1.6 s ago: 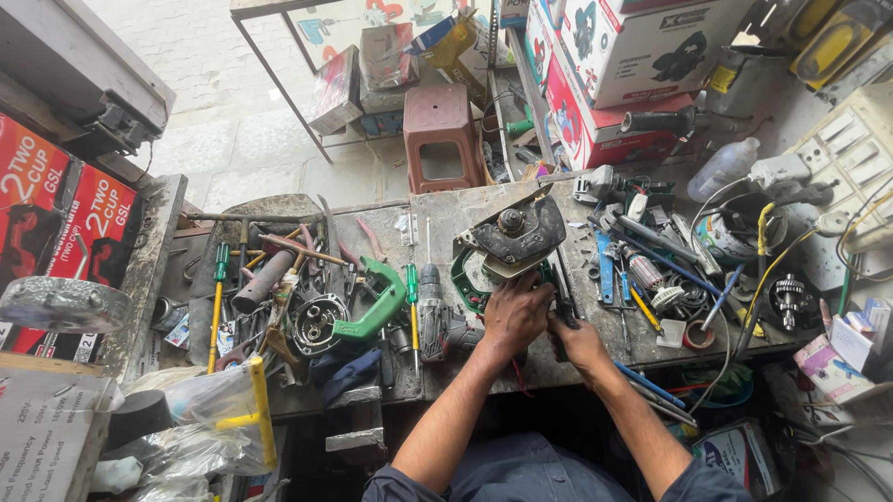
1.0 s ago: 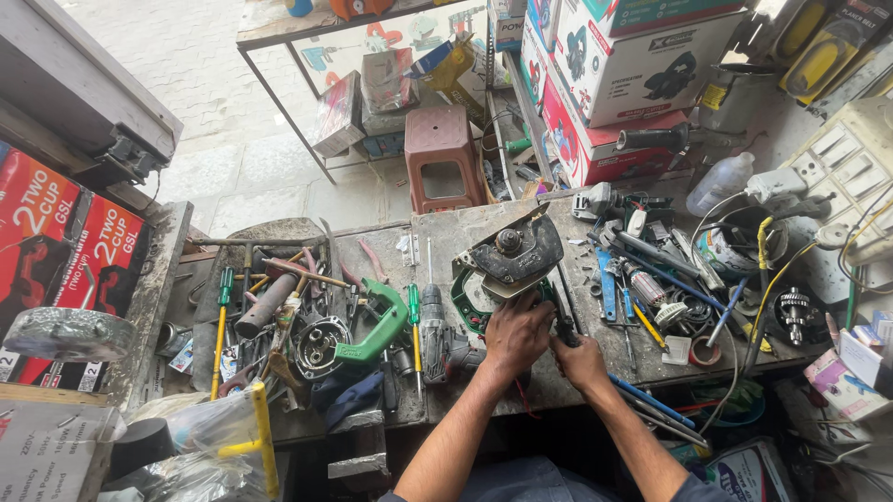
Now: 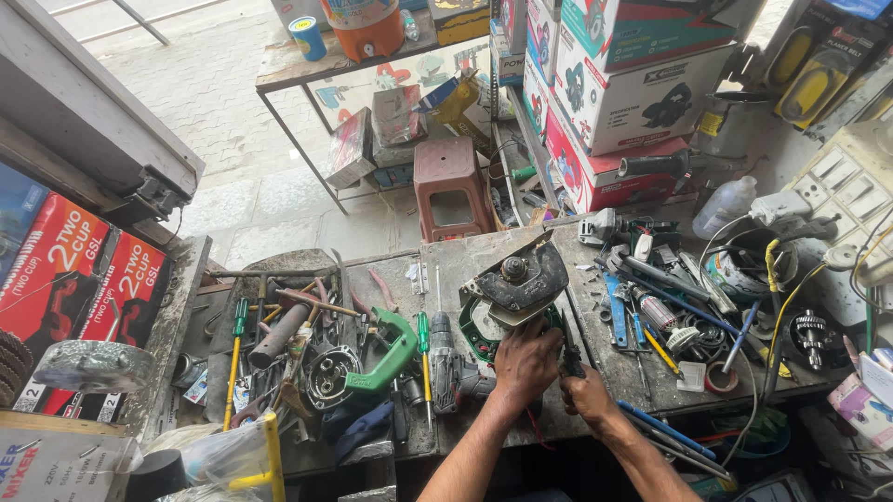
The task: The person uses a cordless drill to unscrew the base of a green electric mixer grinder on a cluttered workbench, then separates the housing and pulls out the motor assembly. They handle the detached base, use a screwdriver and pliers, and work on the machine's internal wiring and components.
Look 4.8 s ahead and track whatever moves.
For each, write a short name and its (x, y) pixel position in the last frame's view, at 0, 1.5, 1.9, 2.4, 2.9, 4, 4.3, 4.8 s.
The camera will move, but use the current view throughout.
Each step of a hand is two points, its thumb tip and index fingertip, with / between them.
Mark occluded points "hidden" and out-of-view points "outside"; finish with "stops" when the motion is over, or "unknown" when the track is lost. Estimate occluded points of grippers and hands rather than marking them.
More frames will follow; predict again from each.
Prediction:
right hand: (564, 385)/(565, 381) (575, 372)/(575, 337) (576, 376)/(573, 338) (579, 380)/(572, 364) (581, 385)/(579, 379) (584, 371)/(591, 352) (581, 372)/(590, 349) (570, 377)/(586, 349)

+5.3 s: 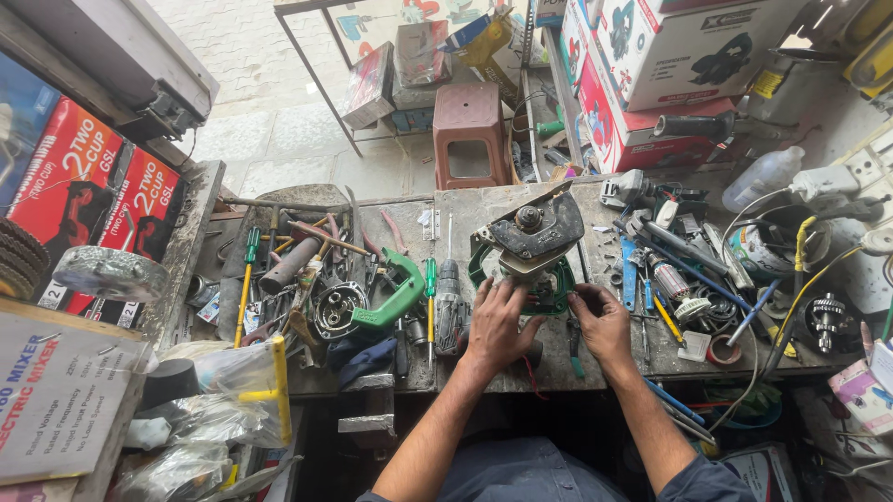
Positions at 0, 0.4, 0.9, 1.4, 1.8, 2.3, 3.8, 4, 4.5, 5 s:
yellow test lead wires with probes: (801, 297) (801, 297) (801, 297) (801, 297) (801, 297) (801, 297) (801, 297) (801, 297) (801, 297) (765, 382)
left hand: (541, 319)/(528, 280) (546, 310)/(533, 278) (543, 309)/(534, 279) (541, 309)/(535, 280) (546, 312)/(538, 274) (547, 315)/(538, 281) (548, 313)/(546, 278) (547, 311)/(547, 280) (544, 319)/(540, 274) (541, 322)/(531, 277)
right hand: (569, 296)/(572, 287) (562, 302)/(569, 292) (567, 297)/(565, 283) (552, 302)/(554, 295) (553, 302)/(553, 294) (552, 305)/(552, 296) (554, 301)/(553, 294) (554, 299)/(553, 292) (585, 320)/(584, 309) (748, 376)/(748, 373)

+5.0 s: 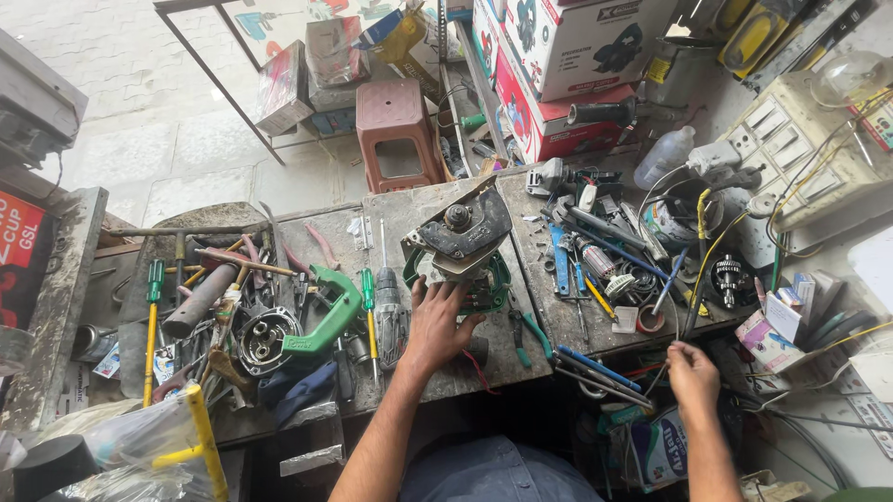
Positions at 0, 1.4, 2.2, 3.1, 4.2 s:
yellow test lead wires with probes: (684, 342) (668, 387) (715, 384) (843, 358) (637, 314)
left hand: (483, 318)/(468, 274) (482, 319)/(465, 278) (483, 319)/(466, 277) (506, 333)/(497, 305) (620, 328)/(625, 340)
right hand: (670, 337)/(670, 334) (650, 373)/(653, 376) (709, 380)/(686, 383) (831, 352)/(801, 344) (823, 421)/(767, 422)

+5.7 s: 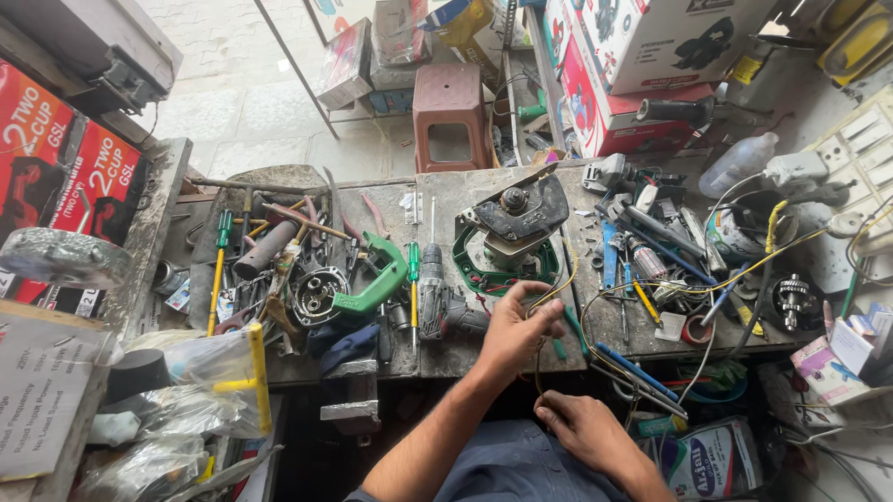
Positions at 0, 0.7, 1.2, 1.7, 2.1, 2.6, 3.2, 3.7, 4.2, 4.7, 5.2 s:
yellow test lead wires with probes: (547, 300) (529, 301) (512, 316) (511, 324) (539, 328) stops
left hand: (557, 306)/(553, 295) (524, 313)/(526, 310) (505, 322)/(502, 326) (510, 329)/(509, 332) (528, 332)/(528, 333) (506, 328)/(512, 331) (509, 326)/(514, 327) (501, 305)/(498, 290) stops
right hand: (540, 410)/(542, 409) (767, 268)/(786, 259) unknown

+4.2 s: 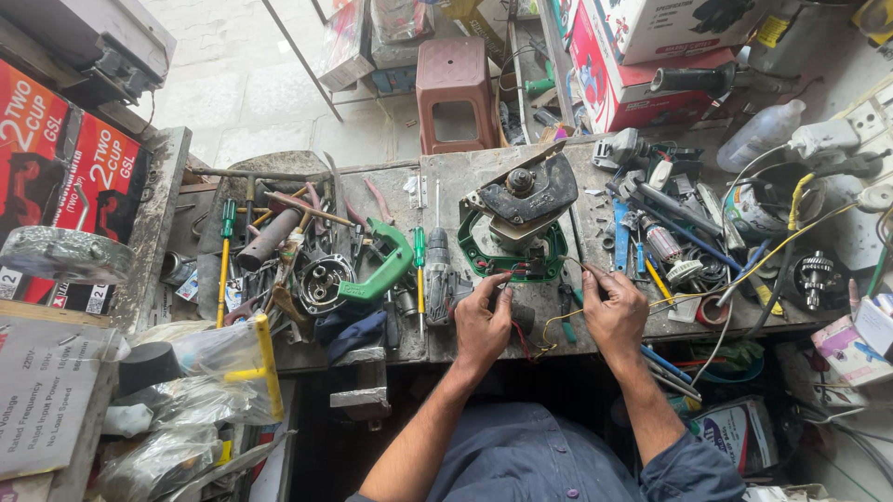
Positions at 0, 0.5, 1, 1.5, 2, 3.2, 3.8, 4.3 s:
yellow test lead wires with probes: (550, 318) (548, 319) (546, 317) (548, 317) (550, 314) (551, 315) (537, 303) (505, 286)
left hand: (508, 288)/(508, 275) (509, 289)/(507, 274) (508, 288)/(509, 273) (514, 282)/(518, 273) (514, 285)/(518, 272) (514, 282)/(518, 268) (521, 309)/(527, 294) (503, 299)/(503, 285)
right hand: (586, 273)/(587, 263) (585, 274)/(586, 263) (584, 276)/(585, 264) (583, 276)/(585, 265) (581, 274)/(583, 263) (581, 275)/(582, 264) (541, 304)/(542, 291) (544, 287)/(549, 272)

